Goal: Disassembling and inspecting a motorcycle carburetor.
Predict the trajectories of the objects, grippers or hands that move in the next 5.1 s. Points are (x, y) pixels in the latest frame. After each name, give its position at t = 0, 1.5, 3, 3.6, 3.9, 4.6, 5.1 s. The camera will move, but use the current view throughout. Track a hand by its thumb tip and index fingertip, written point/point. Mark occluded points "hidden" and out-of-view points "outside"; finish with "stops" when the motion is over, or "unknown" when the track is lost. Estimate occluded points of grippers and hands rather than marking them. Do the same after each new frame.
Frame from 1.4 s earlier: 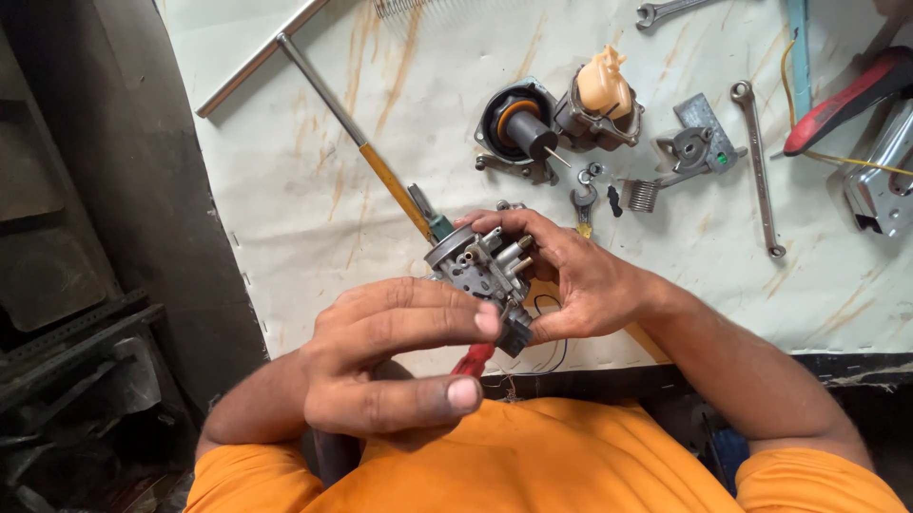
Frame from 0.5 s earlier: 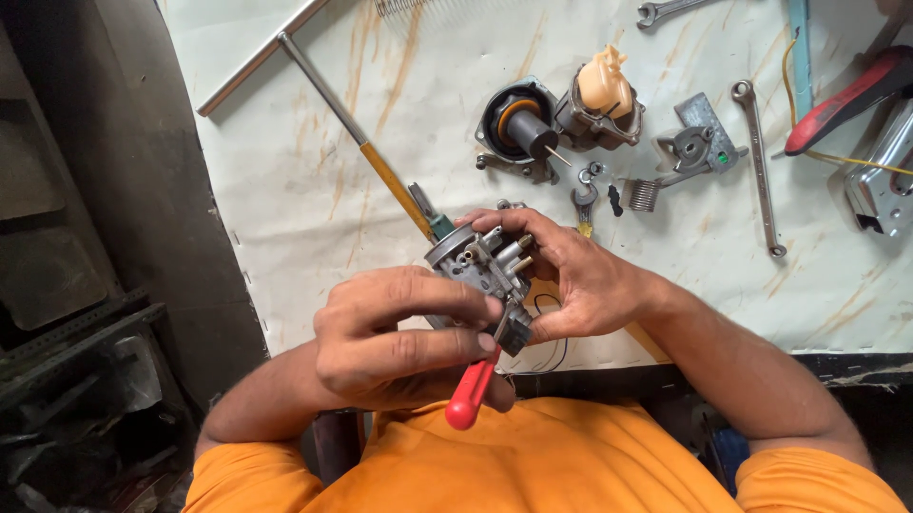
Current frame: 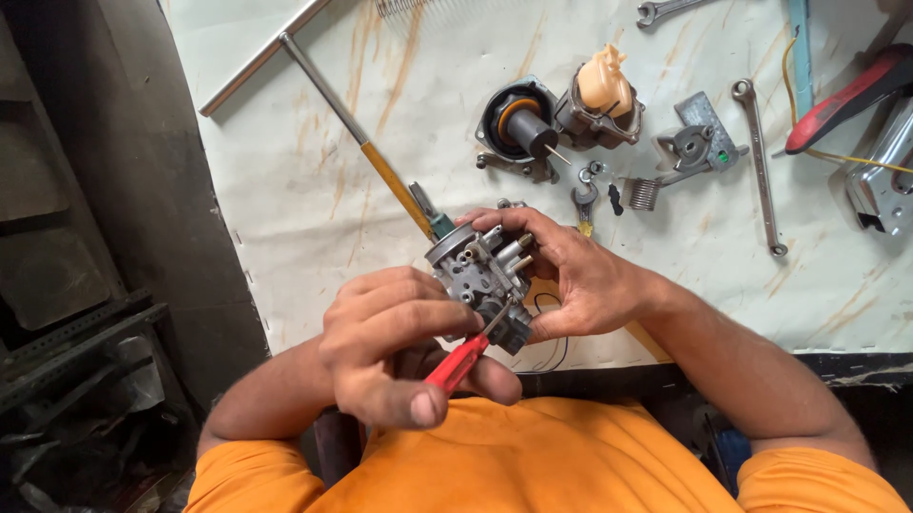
left hand: (512, 397)/(464, 360) (482, 399)/(452, 386) (498, 423)/(454, 339) (458, 363)/(458, 349) (443, 353)/(448, 345) (465, 407)/(457, 378) (491, 410)/(449, 385)

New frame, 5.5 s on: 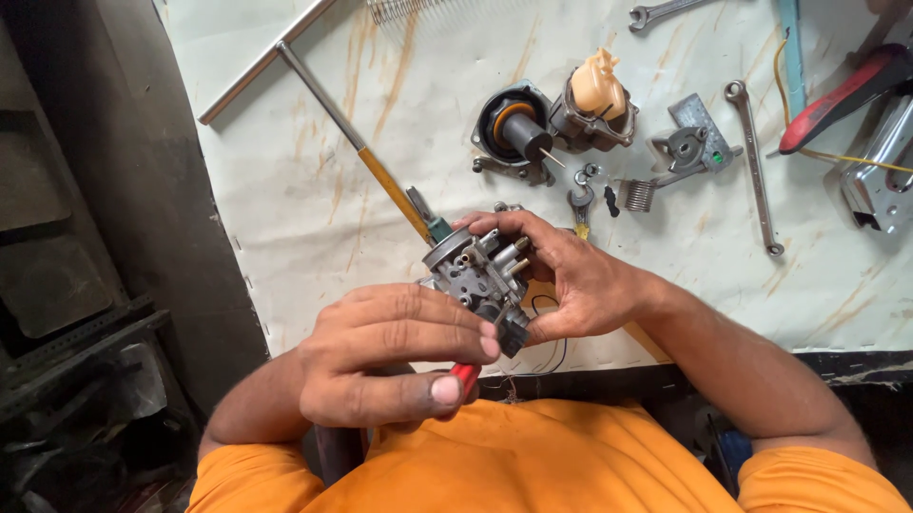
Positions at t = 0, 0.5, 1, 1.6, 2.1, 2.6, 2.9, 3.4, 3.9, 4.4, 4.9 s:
metal carburetor body: (478, 279) (478, 280) (478, 285) (477, 287) (500, 298) (557, 327) (541, 284) (588, 303) (560, 358) (557, 347) (554, 357)
small red screwdriver: (466, 372) (456, 359) (463, 354) (461, 360) (370, 208) (500, 244) (473, 241) (405, 231) (455, 343) (445, 389) (427, 398)
left hand: (468, 397)/(455, 377) (459, 369)/(452, 368) (458, 369)/(444, 377) (490, 389)/(446, 339) (378, 221)/(371, 205) (490, 222)/(510, 250) (465, 211)/(483, 239) (419, 234)/(424, 277) (517, 461)/(514, 296) (533, 447)/(508, 301) (542, 454)/(505, 307)
right hand: (513, 342)/(468, 232) (511, 346)/(468, 234) (511, 349)/(465, 234) (510, 347)/(465, 236) (541, 365)/(514, 222) (535, 365)/(559, 255) (530, 340)/(549, 205) (649, 285)/(659, 226) (659, 418)/(631, 288) (639, 351)/(602, 245) (576, 375)/(584, 235)

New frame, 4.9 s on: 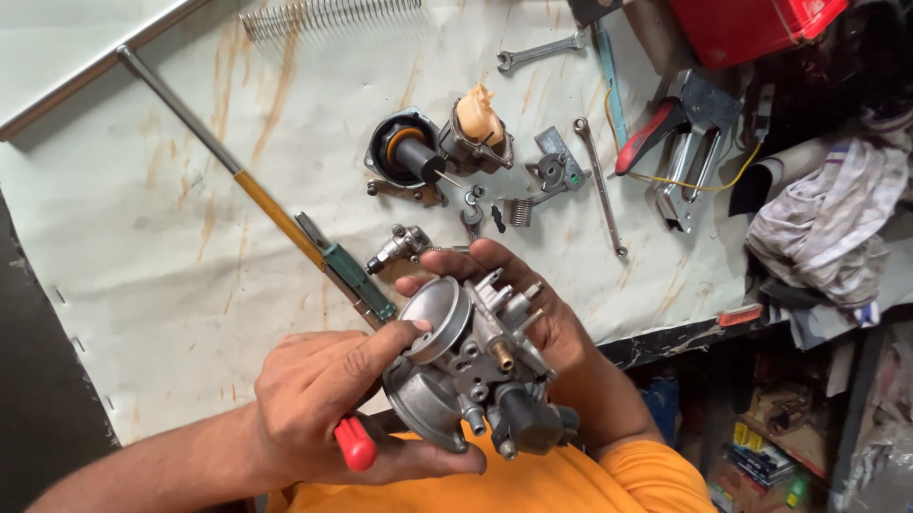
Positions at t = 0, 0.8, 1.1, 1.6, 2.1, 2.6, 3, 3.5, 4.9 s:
metal carburetor body: (471, 362) (470, 356) (466, 356) (452, 316) (446, 330) (438, 332) (453, 365) (460, 359) (444, 370)
small red screwdriver: (351, 439) (362, 451) (360, 452) (330, 338) (339, 337) (319, 341) (322, 428) (335, 471) hidden
left hand: (472, 456)/(419, 324) (483, 435)/(413, 328) (481, 433)/(411, 324) (447, 399)/(403, 274) (402, 400)/(401, 306) (406, 418)/(394, 307) (455, 456)/(386, 331) (470, 455)/(390, 352) (398, 420)/(364, 390)
right hand: (493, 373)/(476, 246) (515, 373)/(472, 262) (513, 379)/(456, 268) (527, 408)/(476, 248) (521, 403)/(483, 252) (531, 391)/(464, 251) (504, 405)/(467, 279) (526, 380)/(509, 282) (532, 374)/(458, 295)

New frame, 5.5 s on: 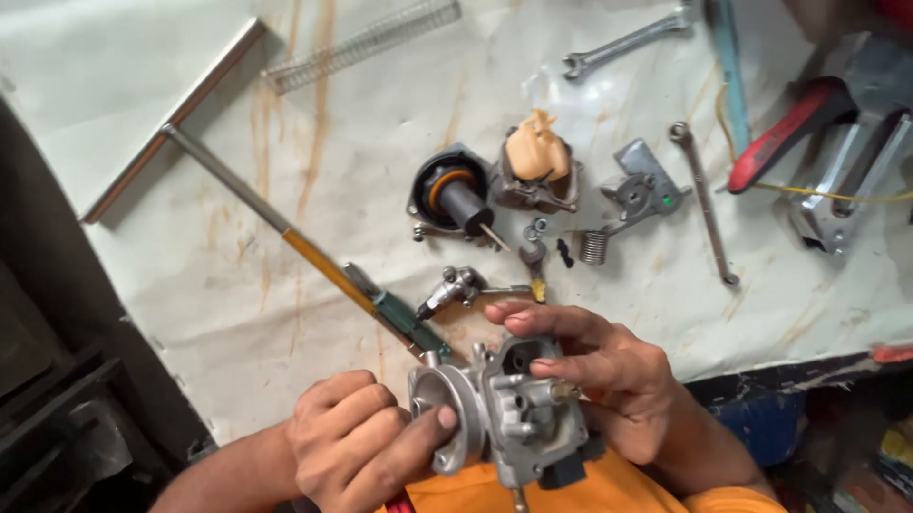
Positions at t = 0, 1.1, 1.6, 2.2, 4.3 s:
metal carburetor body: (502, 413) (491, 401) (486, 410) (483, 396) (498, 408)
small red screwdriver: (399, 504) (401, 481) (398, 481) (379, 498) hidden
left hand: (430, 421)/(434, 406) (439, 410)/(416, 367) (431, 410)/(410, 370) (420, 420)/(403, 391) unknown
right hand: (545, 420)/(543, 381) (536, 429)/(592, 387) (534, 440)/(593, 420) (561, 407)/(535, 348) (645, 435)/(575, 420)

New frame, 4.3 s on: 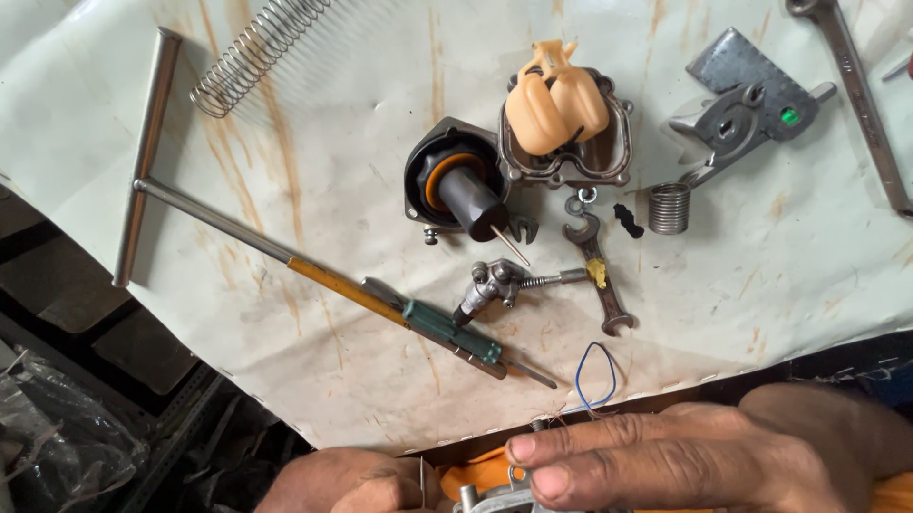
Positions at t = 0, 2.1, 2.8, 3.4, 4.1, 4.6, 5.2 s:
metal carburetor body: (502, 500) (516, 483) (523, 474) (528, 473) (526, 464) (531, 467) (502, 458)
small red screwdriver: hidden hidden outside outside outside outside (371, 432)
right hand: outside outside/(646, 512) (593, 455)/outside (609, 453)/outside (602, 447)/outside (606, 446)/outside (598, 462)/(781, 353)

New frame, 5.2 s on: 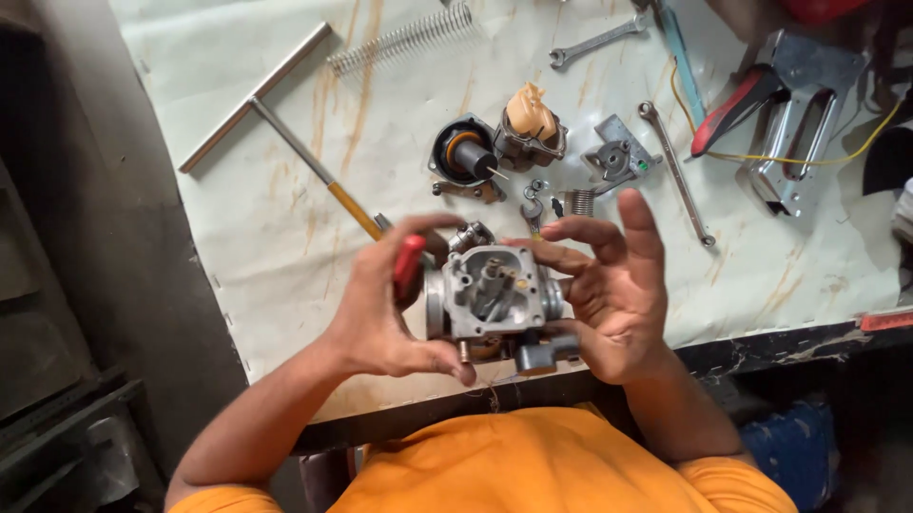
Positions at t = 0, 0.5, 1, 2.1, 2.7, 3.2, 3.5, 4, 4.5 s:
metal carburetor body: (492, 299) (473, 299) (425, 267) (388, 301) (420, 304) (431, 294) (435, 311) (431, 329) (441, 325)
small red screwdriver: (407, 268) (405, 272) (393, 203) (352, 221) (329, 275) (355, 272) (361, 307) (355, 351) (374, 357)
thin blue wire: (511, 379) (511, 379) (469, 321) (483, 322) (524, 324) (541, 282) (544, 283) (540, 309) (534, 340)
left hand: (483, 360)/(440, 215) (449, 300)/(468, 281) (378, 255)/(449, 242) (348, 312)/(445, 252) (401, 342)/(416, 254) (421, 332)/(418, 243) (429, 341)/(419, 256) (422, 357)/(413, 279) (435, 376)/(428, 284)
right hand: (550, 323)/(639, 191) (604, 314)/(619, 205) (452, 352)/(467, 340) (491, 356)/(494, 349) (560, 298)/(565, 289) (554, 371)/(568, 367) (493, 355)/(482, 344) (505, 358)/(492, 340) (608, 353)/(614, 332)

